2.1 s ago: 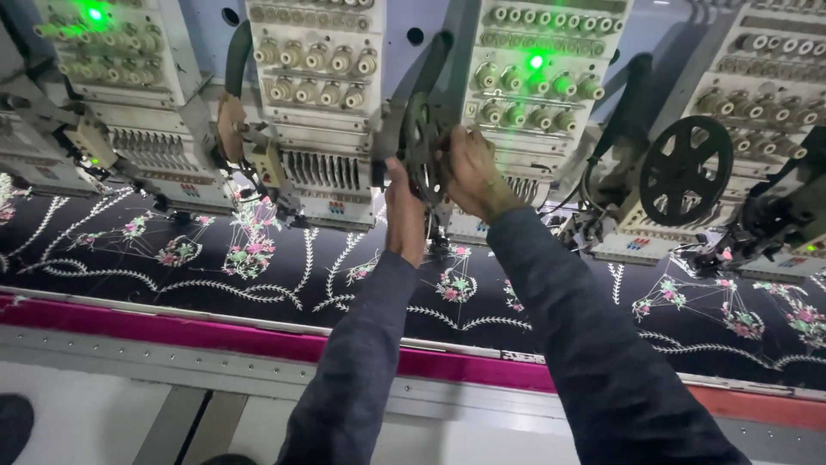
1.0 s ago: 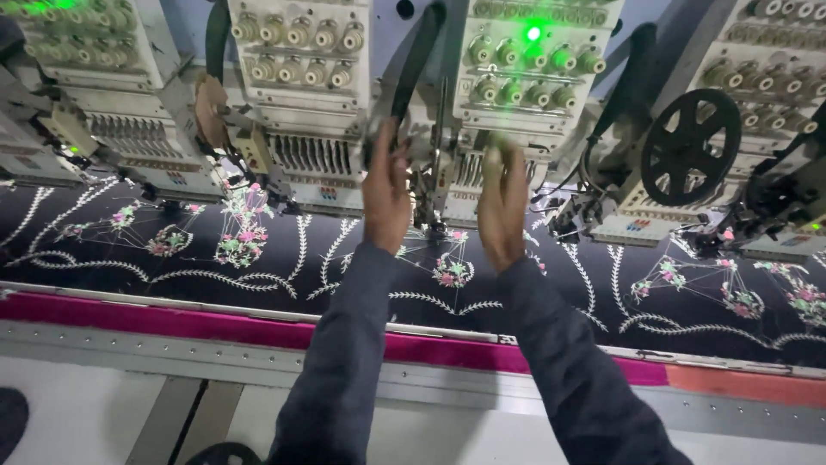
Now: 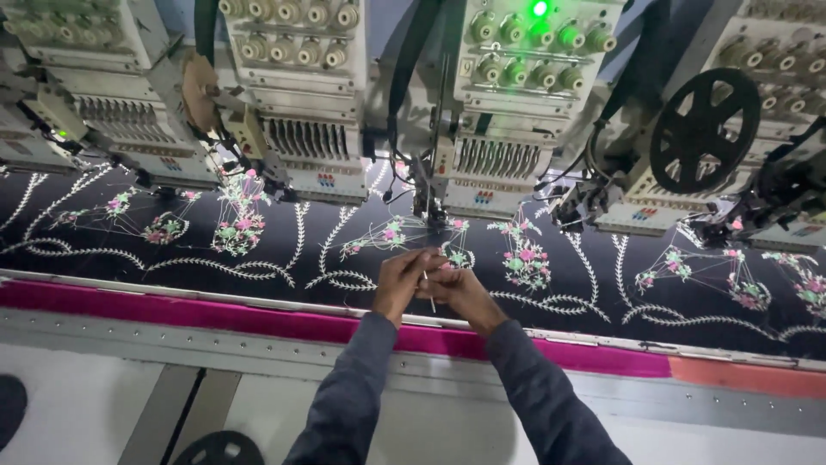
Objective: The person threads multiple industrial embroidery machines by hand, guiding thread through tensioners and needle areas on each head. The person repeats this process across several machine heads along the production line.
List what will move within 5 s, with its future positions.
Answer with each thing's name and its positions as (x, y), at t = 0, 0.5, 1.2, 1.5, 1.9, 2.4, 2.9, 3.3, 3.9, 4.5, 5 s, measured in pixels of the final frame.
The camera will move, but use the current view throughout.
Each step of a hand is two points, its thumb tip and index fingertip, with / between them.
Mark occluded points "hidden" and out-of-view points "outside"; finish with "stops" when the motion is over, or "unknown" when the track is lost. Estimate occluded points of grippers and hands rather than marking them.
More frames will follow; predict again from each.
black spoked sequin reel: (441, 110) (441, 110) (441, 110) (441, 110) (573, 129) (588, 127) (597, 133) stops
thin metal hex key: (430, 292) (520, 283) (507, 295) (505, 287) (511, 283) (503, 271) (496, 272) (478, 236) (491, 213) stops
metal sequin feeder mechanism: (429, 198) (429, 198) (429, 198) (429, 198) (526, 196) (518, 196) (503, 208) stops
left hand: (434, 253)/(441, 249) (527, 266)/(528, 259) (506, 290)/(506, 284) (499, 281)/(498, 274) (502, 278)/(501, 270) (491, 270)/(491, 265) (482, 260)/(476, 256) (471, 243)/(467, 240) (477, 230)/(471, 228) stops
right hand: (414, 288)/(412, 281) (518, 290)/(515, 282) (507, 298)/(501, 295) (505, 281)/(500, 279) (502, 214)/(512, 223) (504, 206)/(518, 228) (514, 249)/(514, 254) (516, 270)/(513, 274) stops

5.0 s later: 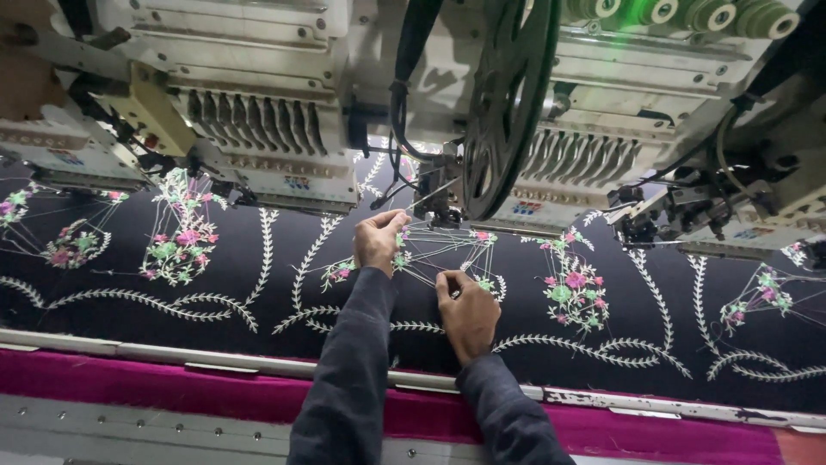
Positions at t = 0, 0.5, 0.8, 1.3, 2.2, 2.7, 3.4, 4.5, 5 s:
left hand: (407, 217)/(405, 212) (409, 215)/(406, 212) (408, 217)/(405, 213) (413, 221)/(409, 216) (414, 217)/(406, 213) (414, 217)/(409, 212) (427, 217)/(420, 211) stops
right hand: (440, 277)/(440, 279) (441, 275)/(441, 278) (441, 275)/(440, 278) (441, 276)/(440, 278) (428, 217)/(424, 231) stops

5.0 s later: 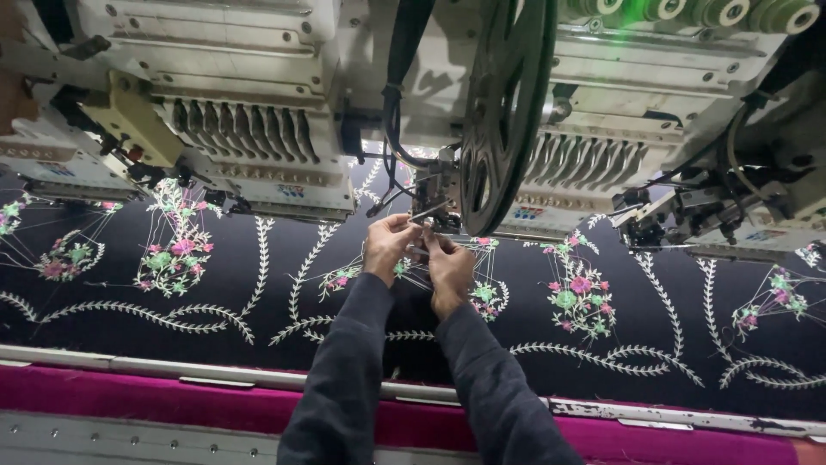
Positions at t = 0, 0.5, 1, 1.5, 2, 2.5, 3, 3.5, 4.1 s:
left hand: (424, 230)/(419, 219) (427, 232)/(421, 219) (426, 232)/(421, 221) (426, 231)/(419, 221) (429, 232)/(417, 222) (435, 246)/(435, 231) (435, 250)/(438, 234) (437, 250)/(439, 234) (438, 259)/(433, 229)
right hand: (427, 227)/(425, 240) (426, 227)/(424, 239) (427, 238)/(429, 240) (440, 251)/(453, 226) (434, 252)/(450, 222) (443, 255)/(450, 226) (441, 255)/(446, 225) (448, 255)/(458, 223) (450, 257)/(457, 243)

